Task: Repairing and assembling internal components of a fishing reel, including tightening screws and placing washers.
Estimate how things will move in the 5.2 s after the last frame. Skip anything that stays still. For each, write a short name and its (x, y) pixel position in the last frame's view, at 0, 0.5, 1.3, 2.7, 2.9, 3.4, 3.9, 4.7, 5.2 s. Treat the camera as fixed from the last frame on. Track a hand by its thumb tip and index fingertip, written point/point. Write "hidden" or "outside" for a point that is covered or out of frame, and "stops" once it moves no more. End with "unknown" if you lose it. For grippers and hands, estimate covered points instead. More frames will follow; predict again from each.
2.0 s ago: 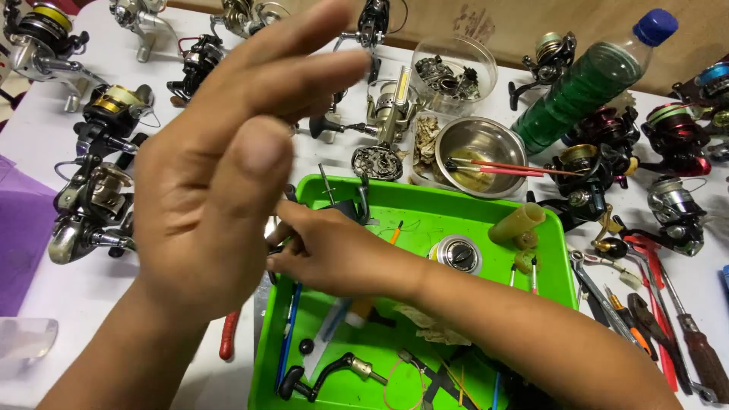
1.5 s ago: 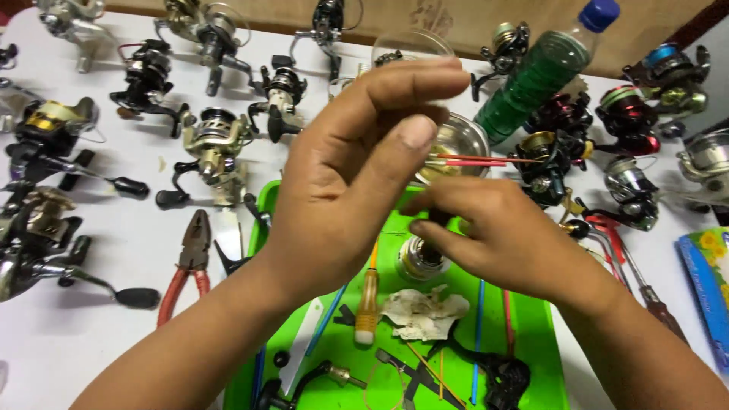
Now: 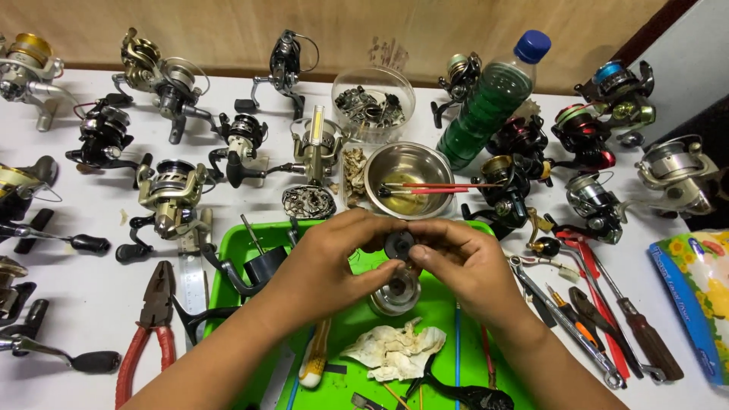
round black drag knob: (400, 245) (406, 249) (304, 212) (336, 209) (326, 210) (307, 222) (321, 219) (335, 217) (358, 216)
silver reel spool: (395, 292) (395, 292) (386, 292) (362, 342) (375, 313) stops
yellow and white screwdriver: (317, 347) (317, 347) (317, 347) (317, 347) (317, 347) (317, 347) (317, 347) (457, 286) (495, 234)
stained crumpled white tissue: (394, 351) (394, 351) (394, 351) (378, 397) (391, 370) stops
left hand: (400, 265)/(403, 227) (391, 246)/(403, 222) (318, 185)/(334, 165) (314, 182)/(327, 161) (307, 180)/(333, 157) (297, 178)/(341, 179) (293, 177)/(332, 188) (324, 191)/(369, 185) (358, 207)/(392, 202)
right hand: (413, 256)/(406, 228) (416, 250)/(413, 227) (382, 319)/(371, 265) (351, 362)/(345, 318) (364, 332)/(358, 290) (413, 289)/(404, 270) (324, 376)/(329, 371) (457, 311)/(461, 265) (510, 245)/(528, 197)

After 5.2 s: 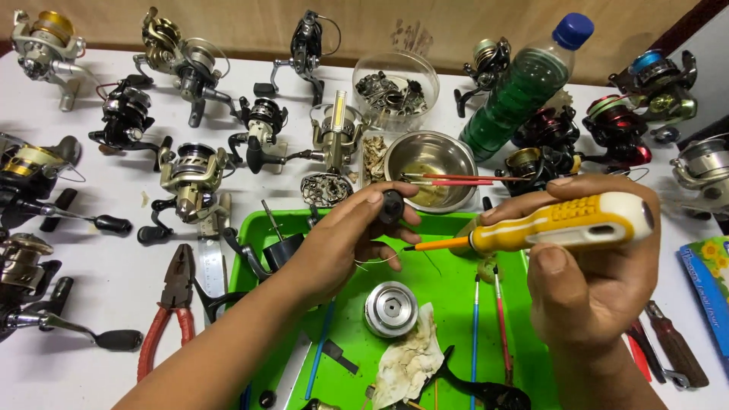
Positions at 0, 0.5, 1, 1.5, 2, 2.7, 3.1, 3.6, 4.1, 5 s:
round black drag knob: (390, 206) (387, 209) (369, 198) (357, 192) (301, 164) (320, 166) (376, 213) (396, 227) (402, 230) (390, 216)
yellow and white screwdriver: (530, 230) (523, 220) (533, 233) (452, 237) (401, 250) (444, 226) (595, 225) (549, 244) (534, 246) (516, 239)
thin scrap of fishing line: (370, 262) (387, 260) (377, 260) (371, 239) (382, 249) (399, 264) stops
left hand: (380, 197)/(414, 192) (380, 194)/(414, 196) (357, 179)/(397, 190) (347, 171)/(386, 185) (277, 157)/(308, 137) (298, 161)/(335, 139) (368, 195)/(400, 215) (404, 232)/(420, 225) (409, 237)/(427, 227) (400, 223)/(415, 209)
right hand: (548, 242)/(568, 193) (534, 232)/(555, 188) (465, 228)/(482, 215) (464, 250)/(435, 233) (428, 261)/(418, 253) (440, 239)/(419, 194) (567, 213)/(557, 195) (541, 246)/(585, 213) (514, 248)/(558, 214) (530, 278)/(594, 223)

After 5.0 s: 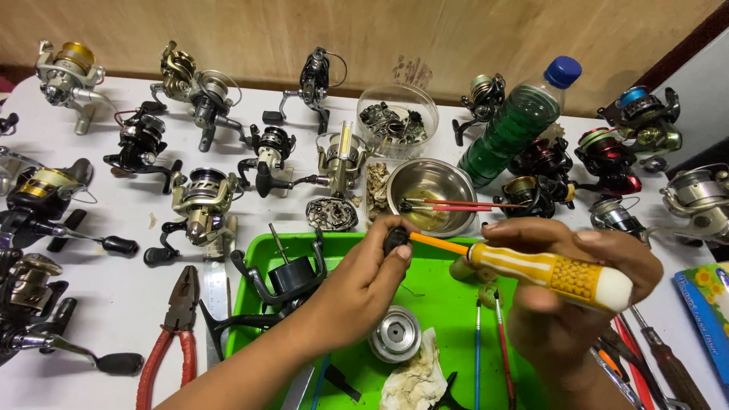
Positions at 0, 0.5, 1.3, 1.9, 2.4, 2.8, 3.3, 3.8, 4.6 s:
round black drag knob: (396, 240) (367, 220) (372, 225) (367, 228) (373, 229) stops
yellow and white screwdriver: (518, 264) (471, 243) (471, 250) (462, 256) (468, 251) (469, 246) (468, 243) (471, 247) (471, 248)
left hand: (406, 247)/(419, 233) (376, 225)/(381, 209) (386, 226)/(389, 214) (382, 232)/(384, 224) (376, 244)/(390, 220) stops
right hand: (533, 302)/(591, 251) (488, 257)/(481, 243) (475, 268)/(481, 250) (458, 281)/(460, 240) (468, 275)/(467, 240) (471, 269)/(474, 237) (472, 264)/(475, 231) (471, 278)/(479, 226) (482, 264)/(479, 238)

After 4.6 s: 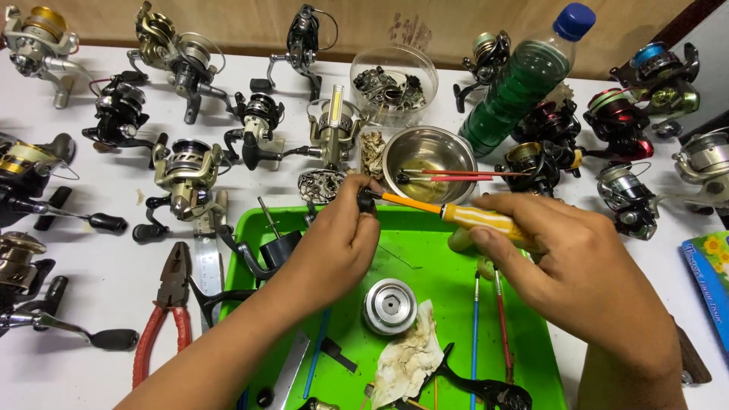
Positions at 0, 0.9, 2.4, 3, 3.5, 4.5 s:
round black drag knob: (366, 199) (368, 204) (369, 205) (378, 208) stops
yellow and white screwdriver: (467, 218) (468, 212) (471, 208) (476, 211) (477, 211) (503, 197)
left hand: (369, 218)/(382, 197) (370, 220)/(383, 198) (374, 221)/(386, 199) (372, 205)/(391, 180) (375, 208)/(399, 190) (373, 205)/(402, 202)
right hand: (478, 234)/(476, 207) (480, 238)/(481, 208) (494, 222)/(483, 187) (496, 231)/(494, 177) (494, 226)/(495, 194) (517, 215)/(531, 185)

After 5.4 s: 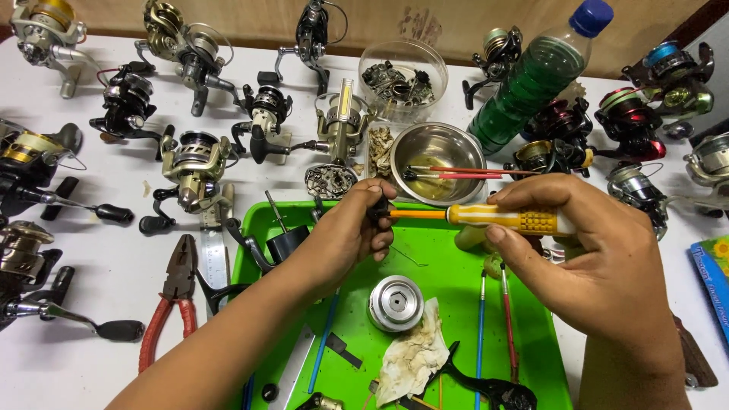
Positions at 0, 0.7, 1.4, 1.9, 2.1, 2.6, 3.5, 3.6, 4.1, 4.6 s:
yellow and white screwdriver: (475, 216) (466, 223) (462, 222) (465, 220) (465, 219) (468, 219) (464, 229) (462, 227) (463, 230) (465, 220)
left hand: (374, 191)/(395, 198) (372, 190)/(389, 194) (372, 189)/(380, 194) (369, 186)/(383, 197) (369, 189)/(382, 202) (370, 192)/(382, 203) (373, 192)/(381, 203) (369, 192)/(377, 204) (371, 186)/(383, 197) (367, 187)/(376, 201)
right hand: (496, 227)/(506, 207) (499, 227)/(498, 210) (495, 221)/(487, 219) (499, 213)/(498, 187) (489, 247)/(499, 208) (486, 248)/(501, 213) (488, 228)/(475, 217) (483, 234)/(468, 214) (488, 221)/(506, 260) (468, 242)/(474, 212)

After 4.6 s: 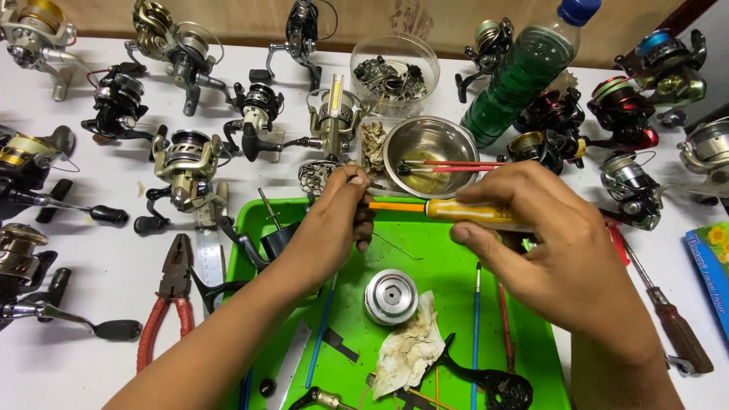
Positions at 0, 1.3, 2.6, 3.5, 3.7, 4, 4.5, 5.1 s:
yellow and white screwdriver: (453, 211) (455, 205) (453, 213) (452, 214) (454, 217) (448, 217) (448, 226) (455, 223)
right hand: (457, 232)/(462, 203) (475, 226)/(485, 169) (458, 240)/(488, 178) (475, 241)/(481, 195) (472, 234)/(485, 170) (470, 246)/(469, 204) (477, 233)/(460, 215) (479, 233)/(474, 212)

